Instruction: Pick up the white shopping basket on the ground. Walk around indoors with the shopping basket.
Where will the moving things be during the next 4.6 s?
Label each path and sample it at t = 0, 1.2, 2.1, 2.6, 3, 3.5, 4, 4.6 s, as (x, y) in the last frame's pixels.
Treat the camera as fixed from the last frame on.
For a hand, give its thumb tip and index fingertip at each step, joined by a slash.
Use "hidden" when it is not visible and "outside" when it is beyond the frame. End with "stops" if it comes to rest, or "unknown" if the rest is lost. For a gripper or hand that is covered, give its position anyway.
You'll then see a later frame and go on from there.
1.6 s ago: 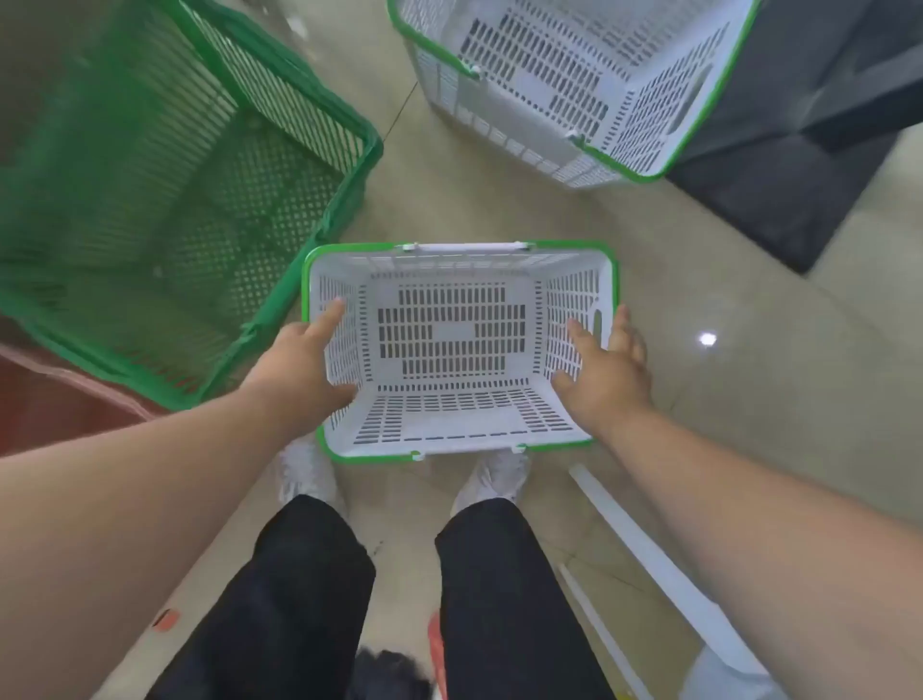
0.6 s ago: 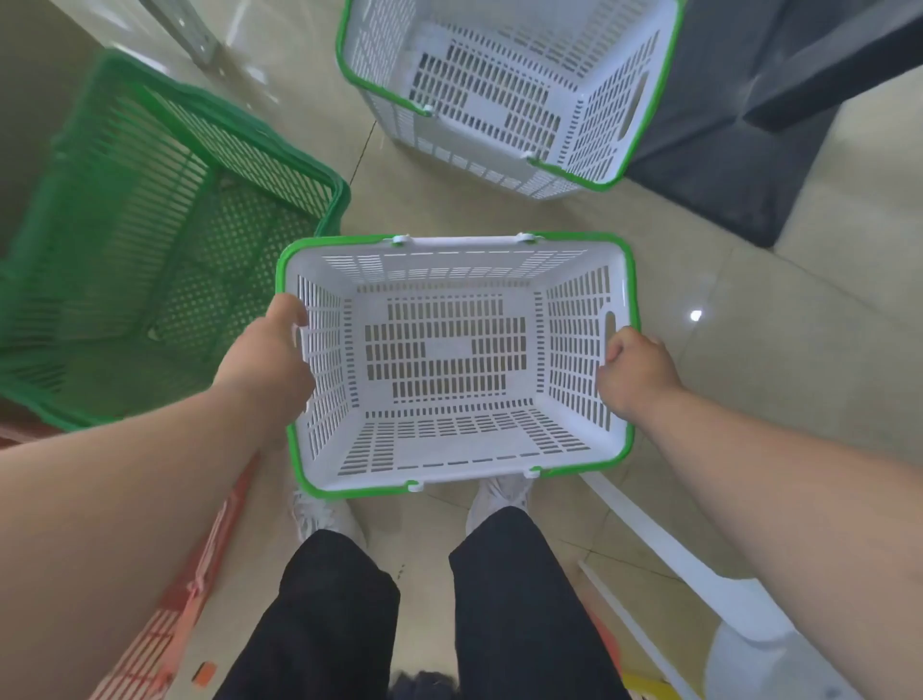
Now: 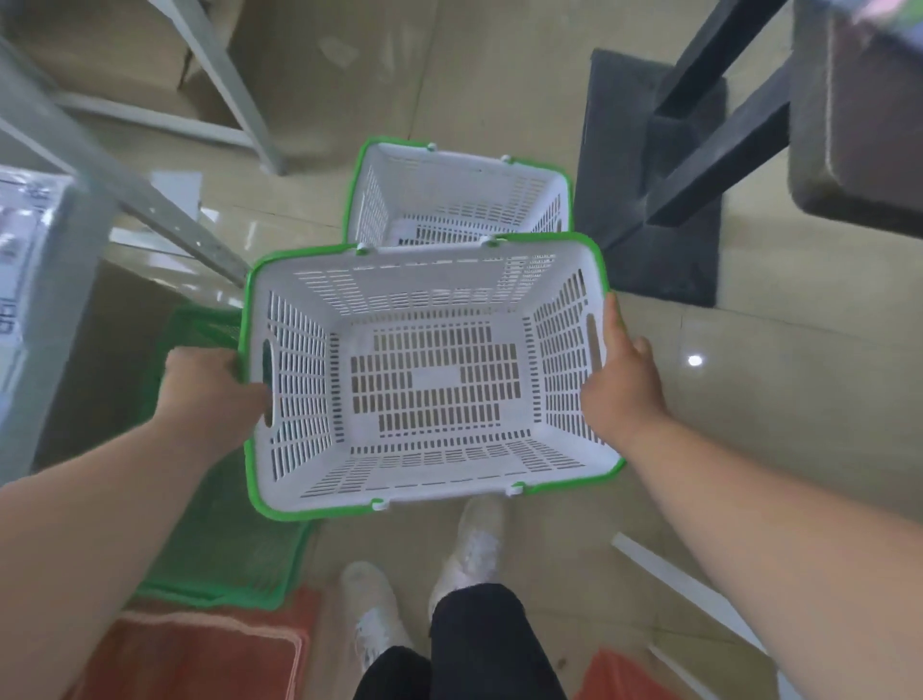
white shopping basket with green handles: (430, 375) (444, 182) (460, 175) (444, 221) (440, 228) (394, 200) (288, 188) (141, 414)
left hand: (256, 395)/(259, 395) (292, 166)/(294, 127) (330, 164)/(324, 128) (350, 220)/(342, 178) (328, 223)/(333, 182) (248, 215)/(239, 163) (122, 303)/(59, 251) (37, 623)/outside
right hand: (609, 378)/(616, 293) (593, 202)/(610, 177) (579, 204)/(587, 177) (537, 255)/(554, 241) (552, 259)/(548, 255) (530, 211)/(530, 212) (452, 112)/(456, 112) (259, 249)/(265, 247)

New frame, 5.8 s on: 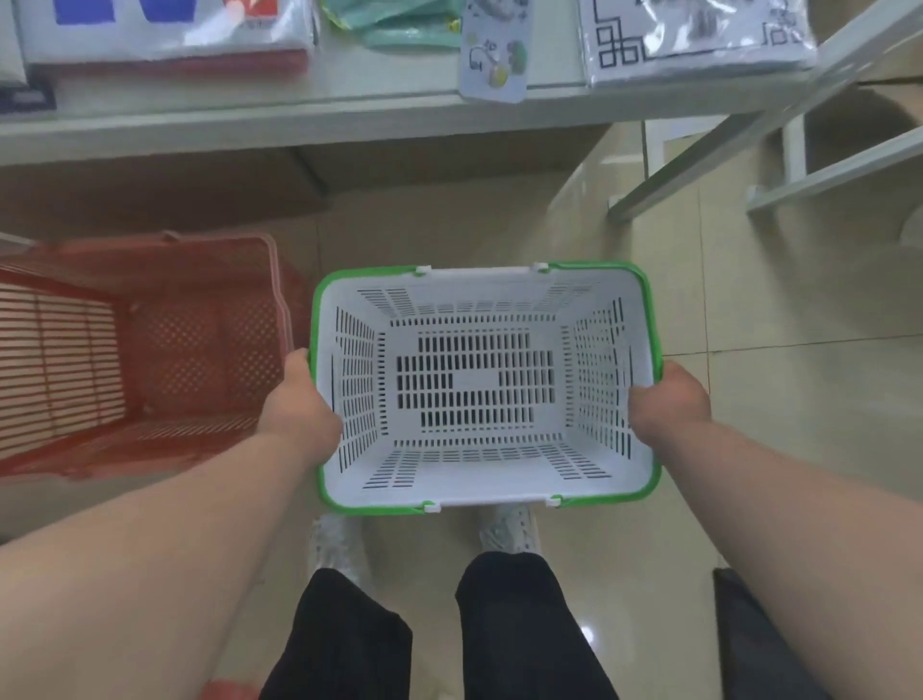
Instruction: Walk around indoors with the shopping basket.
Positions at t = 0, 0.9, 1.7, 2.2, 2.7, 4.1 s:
white shopping basket with green handles: (483, 385) (483, 395) (252, 394) outside outside (47, 363)
left hand: (329, 403)/(314, 359) (334, 407)/(319, 380) outside outside outside outside
right hand: (640, 388)/(643, 384) (640, 398)/(647, 388) (603, 333)/(601, 318) (237, 319)/(303, 313) (192, 297)/(257, 287) (191, 329)/(256, 298)

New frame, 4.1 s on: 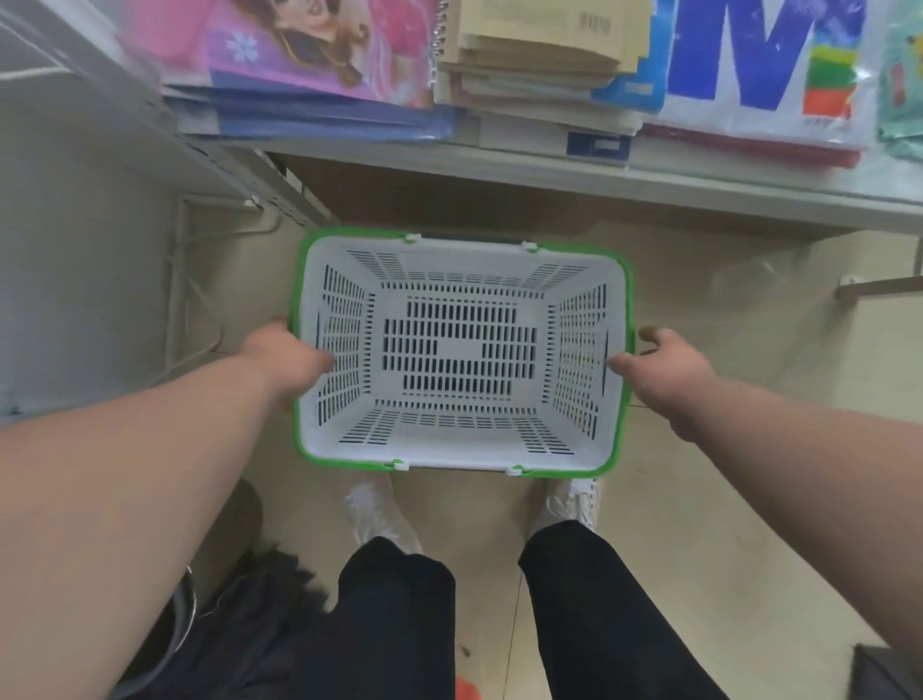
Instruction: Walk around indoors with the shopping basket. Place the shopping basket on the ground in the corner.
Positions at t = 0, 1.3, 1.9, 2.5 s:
white shopping basket with green handles: (461, 352) (215, 429) (177, 388) (203, 372)
left hand: (331, 360)/(309, 347) (116, 601)/(107, 566) (164, 553)/(145, 531) (189, 515)/(184, 509)
right hand: (613, 352)/(643, 331) (327, 248)/(312, 245) (184, 208)/(181, 225) (203, 218)/(196, 225)

